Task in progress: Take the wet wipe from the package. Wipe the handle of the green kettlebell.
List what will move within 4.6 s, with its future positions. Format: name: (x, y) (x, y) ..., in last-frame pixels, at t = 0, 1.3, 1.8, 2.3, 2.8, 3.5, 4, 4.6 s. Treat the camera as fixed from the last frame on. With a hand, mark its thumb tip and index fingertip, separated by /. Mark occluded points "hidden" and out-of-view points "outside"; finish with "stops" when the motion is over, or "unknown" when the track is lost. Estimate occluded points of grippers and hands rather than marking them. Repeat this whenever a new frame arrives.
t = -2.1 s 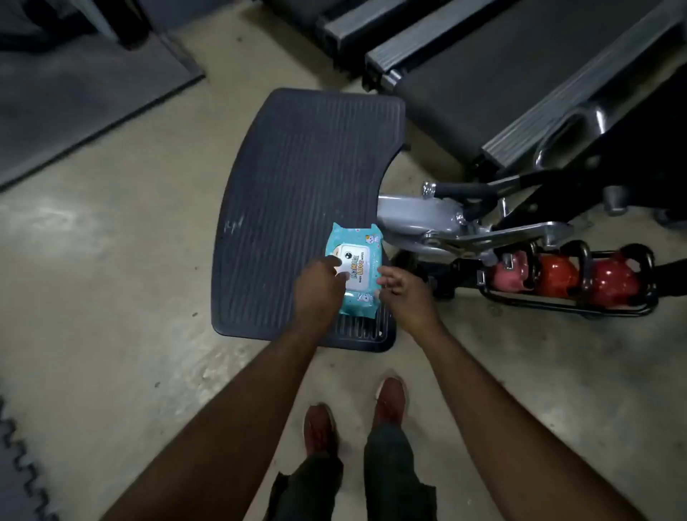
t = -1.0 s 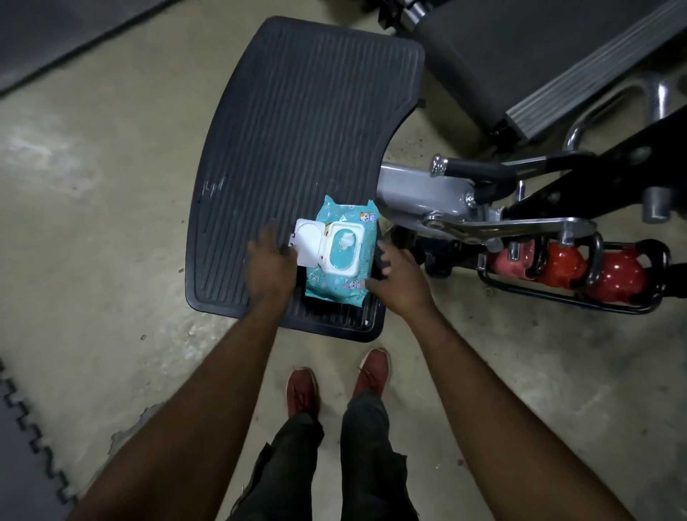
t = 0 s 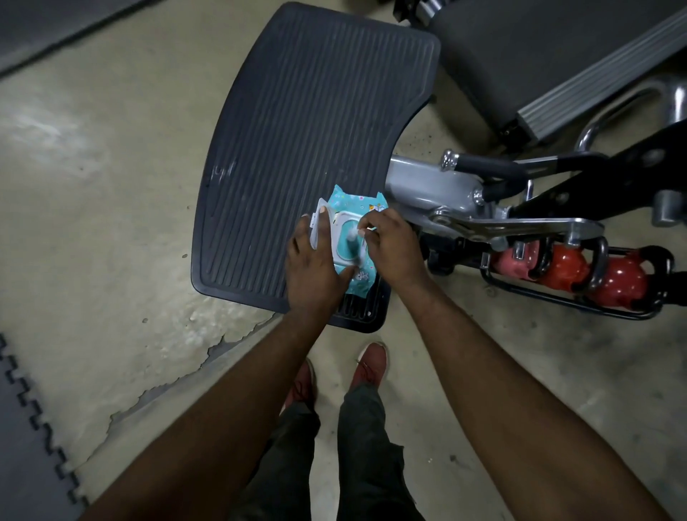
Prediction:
white wet wipe: (354, 234) (363, 230) (385, 209) (442, 246) (519, 325) outside outside outside
left hand: (358, 264)/(318, 213) (355, 259)/(331, 221) (362, 259)/(321, 210) (432, 289)/(422, 239) (509, 322)/(513, 307) outside outside outside
right hand: (368, 235)/(362, 234) (365, 234)/(357, 234) (400, 205)/(397, 199) (461, 239)/(465, 238) (532, 373)/(546, 349) outside outside outside

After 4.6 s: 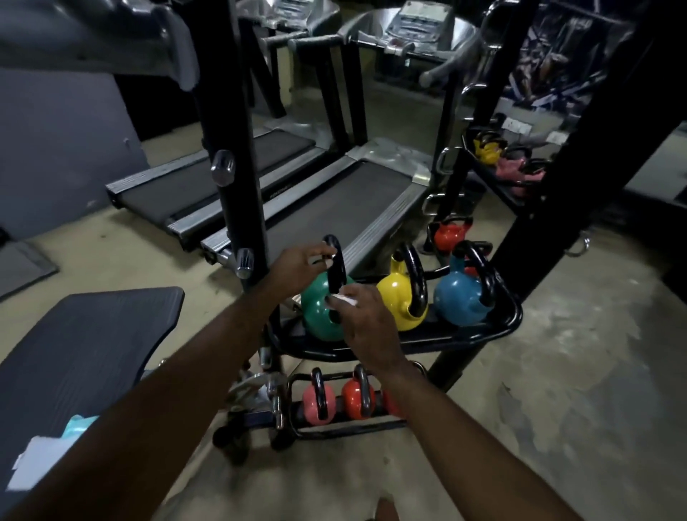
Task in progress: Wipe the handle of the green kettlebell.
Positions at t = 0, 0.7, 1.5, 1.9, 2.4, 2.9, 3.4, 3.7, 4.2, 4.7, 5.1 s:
white wet wipe: (345, 300) (334, 316) (345, 300) (334, 313) (341, 276) (329, 292) (336, 254) (333, 251) (329, 246) (331, 233) (322, 236)
left hand: (328, 265)/(333, 254) (340, 271)/(333, 254) (340, 270)/(334, 253) (339, 269)/(333, 252) (326, 299)/(322, 285) (342, 337)/(338, 304) (346, 292)/(335, 268) (343, 304)/(337, 269) (348, 272)/(333, 252) stops
right hand: (341, 311)/(333, 298) (340, 324)/(333, 316) (358, 302)/(351, 301) (340, 321)/(336, 317) (355, 277)/(343, 269) (335, 284)/(324, 287) (342, 254)/(334, 251) (332, 255)/(321, 253) (336, 248)/(326, 245) (328, 236)/(327, 238) (327, 234)/(320, 237)

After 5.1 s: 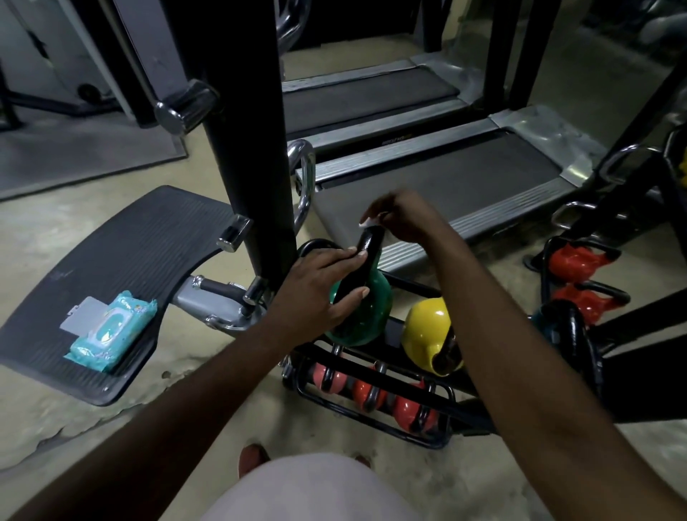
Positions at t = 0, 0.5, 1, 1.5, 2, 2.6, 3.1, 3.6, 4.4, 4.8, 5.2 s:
white wet wipe: (370, 222) (384, 240) (378, 232) (371, 223) (388, 243) (387, 243) (378, 232) (363, 240) (383, 242) (367, 257) (370, 257)
left hand: (364, 289)/(361, 252) (363, 289)/(362, 252) (350, 305)/(355, 273) (349, 305)/(355, 272) (349, 306)/(354, 274) (350, 306)/(355, 274) (347, 308)/(351, 277) (344, 333)/(355, 301) (344, 325)/(354, 304) (336, 333)/(350, 310) (333, 338)/(356, 316)
right hand: (377, 222)/(368, 222) (388, 245)/(375, 237) (355, 239)/(364, 234) (364, 220)/(372, 217) (381, 252)/(388, 253) (379, 247)/(378, 246) (379, 233)/(379, 234) (348, 244)/(360, 243) (377, 258)/(383, 253) (370, 263)/(374, 262) (333, 243)/(334, 230)

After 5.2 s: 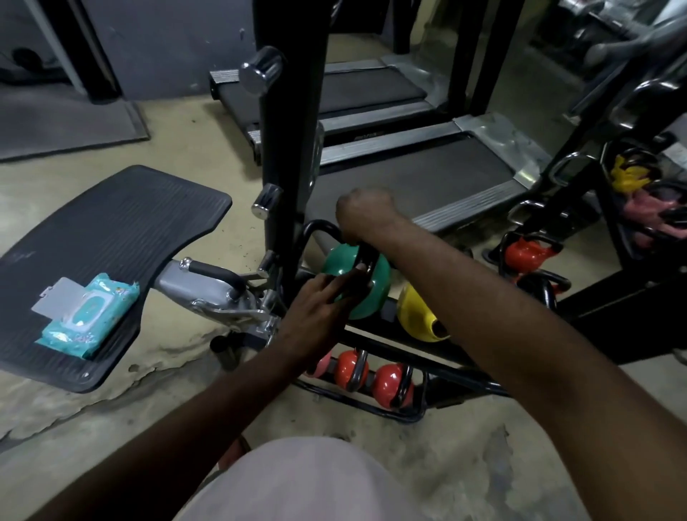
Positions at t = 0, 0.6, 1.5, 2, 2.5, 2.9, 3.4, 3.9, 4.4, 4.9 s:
white wet wipe: (384, 230) (386, 230) (386, 240) (386, 245) (354, 257) (368, 257) (384, 257) (361, 279) (371, 274) (381, 269)
left hand: (348, 306)/(372, 283) (347, 308)/(366, 283) (344, 338)/(356, 305) (344, 337)/(358, 307) (336, 350)/(354, 314) (336, 351)/(355, 317) (371, 225)/(380, 207) (386, 220)/(391, 207) (385, 214)/(387, 210) (386, 214)/(389, 210)
right hand: (348, 218)/(347, 207) (385, 239)/(392, 234) (346, 246)/(347, 238) (381, 254)/(385, 246) (354, 256)/(355, 247) (348, 246)/(350, 241) (370, 267)/(377, 255) (367, 285)/(372, 275) (344, 274)/(345, 274) (374, 281)/(370, 270)

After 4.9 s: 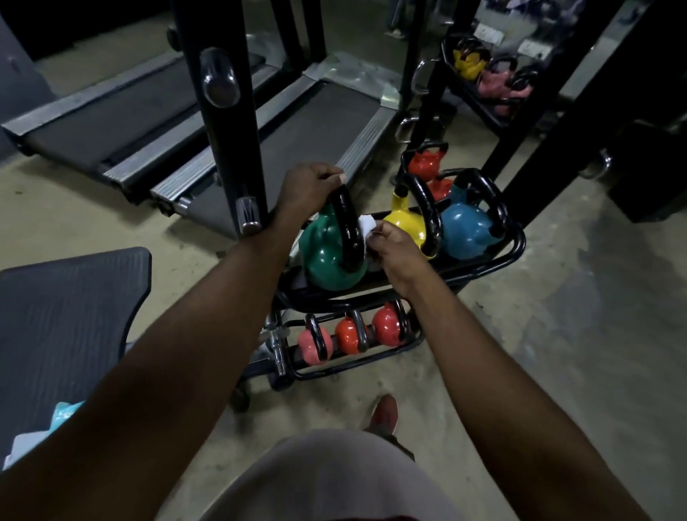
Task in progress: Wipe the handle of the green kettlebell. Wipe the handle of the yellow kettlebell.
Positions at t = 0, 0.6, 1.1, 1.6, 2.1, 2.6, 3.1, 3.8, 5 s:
white wet wipe: (367, 227) (358, 254) (351, 276) (368, 228) (372, 256) (445, 231) (429, 238) (446, 248) (434, 208)
left hand: (342, 177)/(340, 173) (344, 177)/(342, 174) (342, 177)/(341, 174) (343, 176)/(342, 174) (340, 178)/(342, 177) (421, 185)/(423, 176) (430, 191)/(425, 180) (428, 193)/(424, 181) (425, 192)/(419, 181)
right hand: (366, 239)/(359, 232) (343, 256)/(343, 252) (363, 277)/(359, 276) (364, 244)/(348, 230) (376, 259)/(379, 257) (453, 237)/(451, 224) (434, 241)/(431, 225) (442, 251)/(448, 242) (432, 220)/(431, 215)

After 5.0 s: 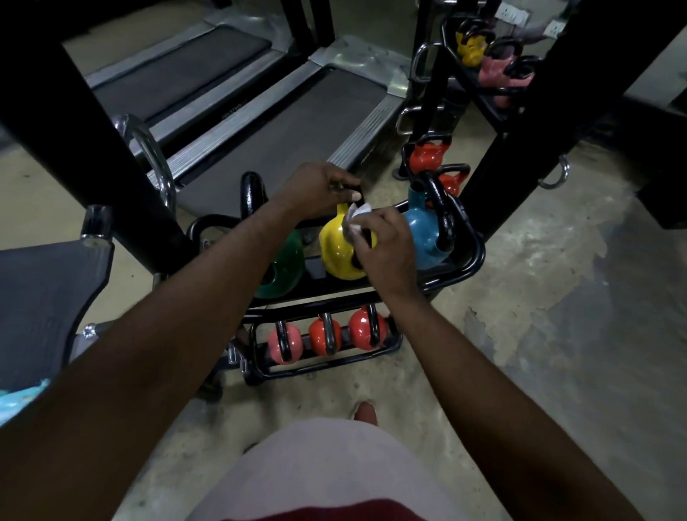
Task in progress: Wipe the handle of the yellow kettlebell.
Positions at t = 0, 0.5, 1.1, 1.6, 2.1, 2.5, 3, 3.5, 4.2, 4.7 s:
white wet wipe: (356, 217) (365, 222) (364, 194) (345, 185) (342, 180) (339, 179) (341, 173) (344, 177) (342, 181) (341, 184)
left hand: (357, 198)/(354, 184) (360, 258)/(354, 235) (369, 256)/(369, 235) (363, 262)/(371, 238) (366, 244)/(367, 218) (369, 238)/(368, 219) (370, 243)/(366, 216) (367, 248)/(365, 215) (367, 245)/(366, 217) (370, 239)/(366, 216)
right hand: (353, 230)/(354, 225) (368, 224)/(369, 223) (367, 196)/(361, 192) (343, 183)/(345, 181) (344, 176)/(339, 167) (344, 170)/(345, 170) (343, 170)/(334, 167) (340, 171)/(331, 173) (338, 182)/(343, 183) (340, 173)/(340, 176)

